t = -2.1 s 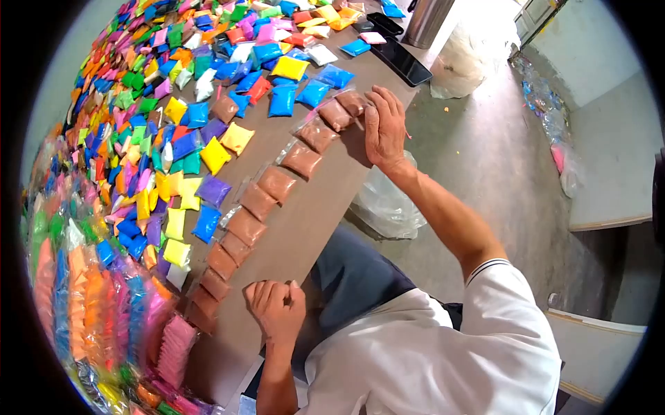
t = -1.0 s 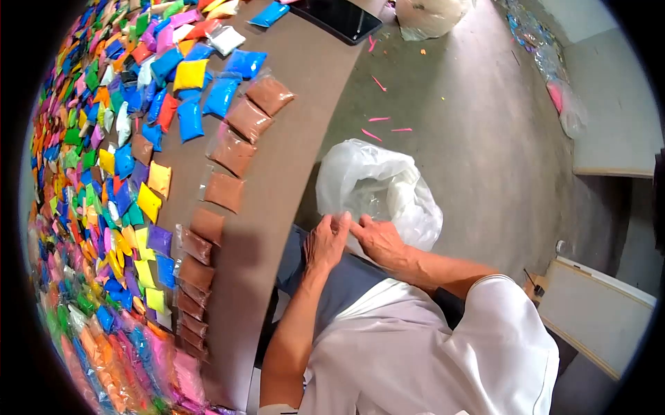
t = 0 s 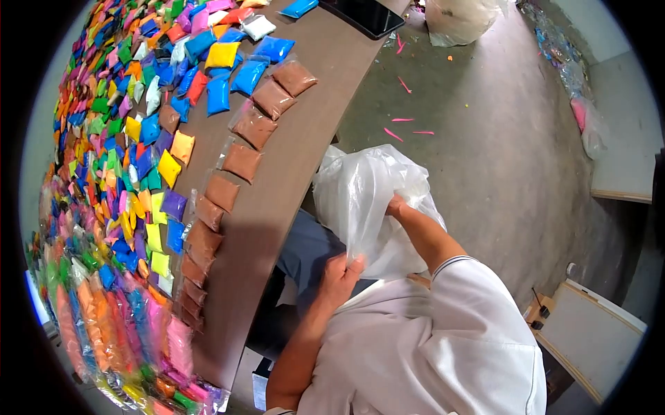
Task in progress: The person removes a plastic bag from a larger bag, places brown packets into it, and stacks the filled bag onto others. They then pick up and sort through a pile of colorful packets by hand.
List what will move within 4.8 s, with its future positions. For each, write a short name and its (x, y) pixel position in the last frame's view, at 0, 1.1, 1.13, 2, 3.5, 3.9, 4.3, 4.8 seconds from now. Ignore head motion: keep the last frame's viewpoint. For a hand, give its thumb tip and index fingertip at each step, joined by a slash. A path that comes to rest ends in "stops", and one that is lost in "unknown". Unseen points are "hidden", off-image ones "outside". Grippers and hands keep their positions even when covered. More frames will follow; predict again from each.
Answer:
clear plastic bag: hidden (455, 159) (453, 160) (368, 226) (335, 258) (321, 257) (314, 257) (307, 288)
left hand: (362, 258)/(360, 264) (364, 203)/(371, 217) (358, 203)/(368, 217) (353, 252)/(356, 243) (268, 278)/(289, 296) (249, 276)/(270, 293) (249, 277)/(269, 296) (254, 284)/(274, 302)
right hand: (367, 202)/(368, 188) (481, 144)/(477, 136) (479, 144)/(476, 137) (378, 191)/(379, 201) (366, 270)/(379, 255) (392, 243)/(395, 246) (364, 227)/(363, 198) (331, 235)/(334, 218)

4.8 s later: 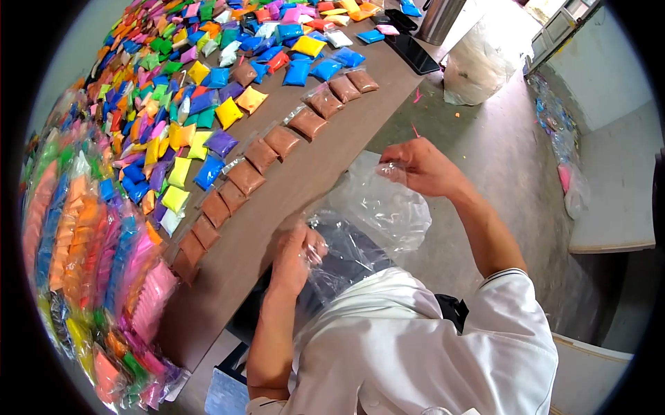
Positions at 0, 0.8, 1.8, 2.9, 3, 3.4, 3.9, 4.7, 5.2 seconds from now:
clear plastic bag: (348, 228) (335, 194) (297, 217) (252, 225) (247, 228) (244, 232) (251, 228) (245, 231) (248, 215)
left hand: (295, 219)/(305, 245) (283, 234)/(320, 229) (287, 254)/(275, 236) (214, 261)/(220, 257) (214, 264)/(222, 259) (214, 264)/(221, 259) (214, 264)/(218, 258) (208, 262)/(216, 258) (217, 266)/(216, 260)
right hand: (383, 181)/(385, 171) (408, 161)/(408, 177) (365, 185)/(372, 183) (288, 267)/(255, 232) (279, 277)/(242, 247) (269, 274)/(239, 256) (253, 285)/(237, 282) (274, 240)/(264, 227) (251, 285)/(236, 278)

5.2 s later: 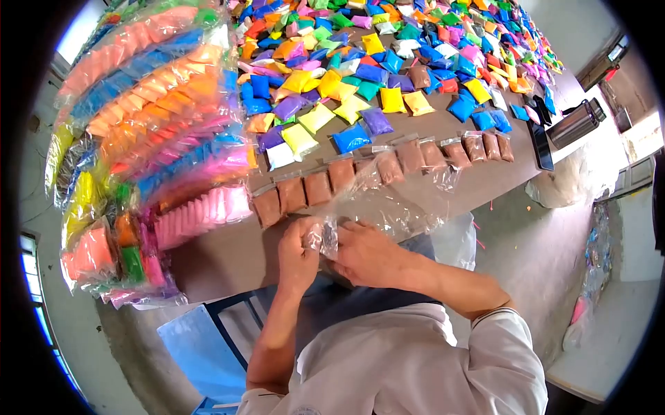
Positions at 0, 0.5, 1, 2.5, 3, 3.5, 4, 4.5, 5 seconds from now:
clear plastic bag: (379, 202) (387, 219) (393, 221) (364, 226) (368, 207) (371, 208) (377, 218) stops
brown packet: (505, 148) (505, 148) (505, 150) (420, 242) (334, 233) (324, 248) (333, 248) stops
brown packet: (492, 146) (492, 146) (492, 146) (414, 261) (327, 241) (317, 248) stops
brown packet: (475, 147) (475, 147) (475, 147) (475, 147) (475, 147) (475, 147) (475, 147) (474, 151) (460, 162)
right hand: (340, 264)/(329, 250) (506, 167)/(501, 160) (503, 145)/(507, 152) (408, 283)/(412, 233) (330, 254)/(342, 221) (332, 256)/(326, 229) (468, 181)/(468, 169) (475, 145)/(480, 150) (456, 155)/(460, 156)

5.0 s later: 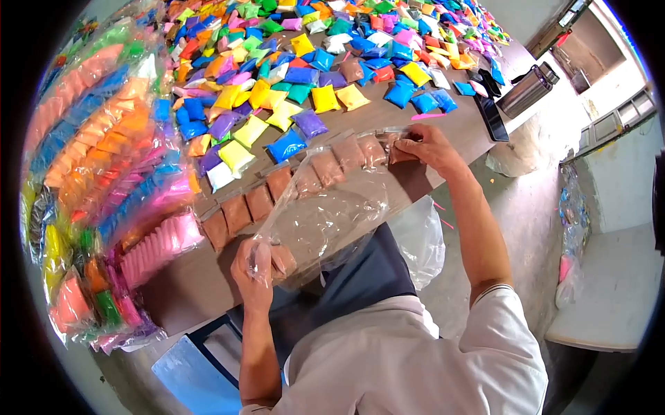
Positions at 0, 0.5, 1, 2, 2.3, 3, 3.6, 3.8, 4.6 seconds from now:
brown packet: (403, 149) (441, 148) (300, 234) (301, 249) stops
brown packet: (394, 153) (431, 159) (294, 243) (289, 257) stops
brown packet: (371, 149) (371, 149) (371, 149) (371, 149) (371, 149) (365, 151) (420, 133) (391, 196) (318, 241)
brown packet: (348, 155) (348, 155) (348, 155) (348, 155) (348, 155) (348, 155) (412, 143) (382, 216) (307, 247)
right hand: (396, 143)/(403, 143) (437, 148)/(444, 132) (296, 252)/(298, 215) (330, 257)/(320, 227) (386, 140)/(391, 130) (352, 147)/(361, 138) (413, 137)/(416, 124) (387, 212)/(394, 164) (324, 262)/(307, 222)

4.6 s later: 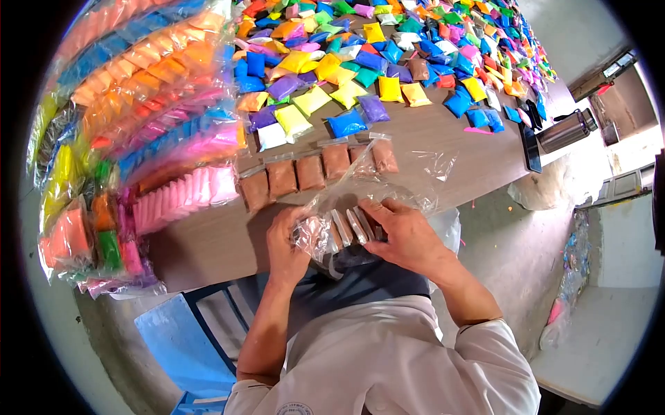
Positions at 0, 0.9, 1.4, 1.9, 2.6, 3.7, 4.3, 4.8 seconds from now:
brown packet: (383, 156) (383, 156) (386, 159) (370, 156) (478, 142) (387, 211) stops
brown packet: (362, 161) (362, 161) (362, 161) (362, 161) (467, 156) (375, 218) stops
brown packet: (336, 161) (336, 161) (336, 161) (336, 161) (336, 161) (336, 161) (333, 154) (318, 157)
right hand: (369, 245)/(361, 202) (403, 118)/(398, 118) (396, 157)/(388, 138) (373, 161)/(365, 137) (473, 150)/(480, 117) (408, 195)/(407, 177) (340, 159)/(342, 132) (318, 158)/(318, 145)

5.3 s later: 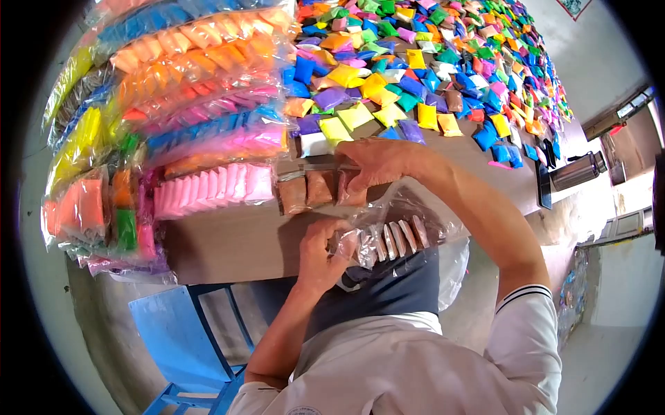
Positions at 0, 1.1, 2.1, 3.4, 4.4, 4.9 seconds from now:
clear plastic bag: (395, 231) (402, 229) (390, 235) (397, 226) (382, 235) (399, 230)
brown packet: (355, 187) (450, 222) (440, 228) stops
brown packet: (347, 189) (432, 226) stops
brown packet: (320, 188) (320, 188) (320, 188) (455, 219) stops
brown packet: (292, 194) (292, 194) (292, 194) (292, 194) (294, 199) (379, 154)
right hand: (348, 187)/(348, 166) (445, 231)/(458, 218) (334, 167)/(332, 157) (459, 222)/(468, 220) (296, 190)/(296, 180) (400, 158)/(419, 158)

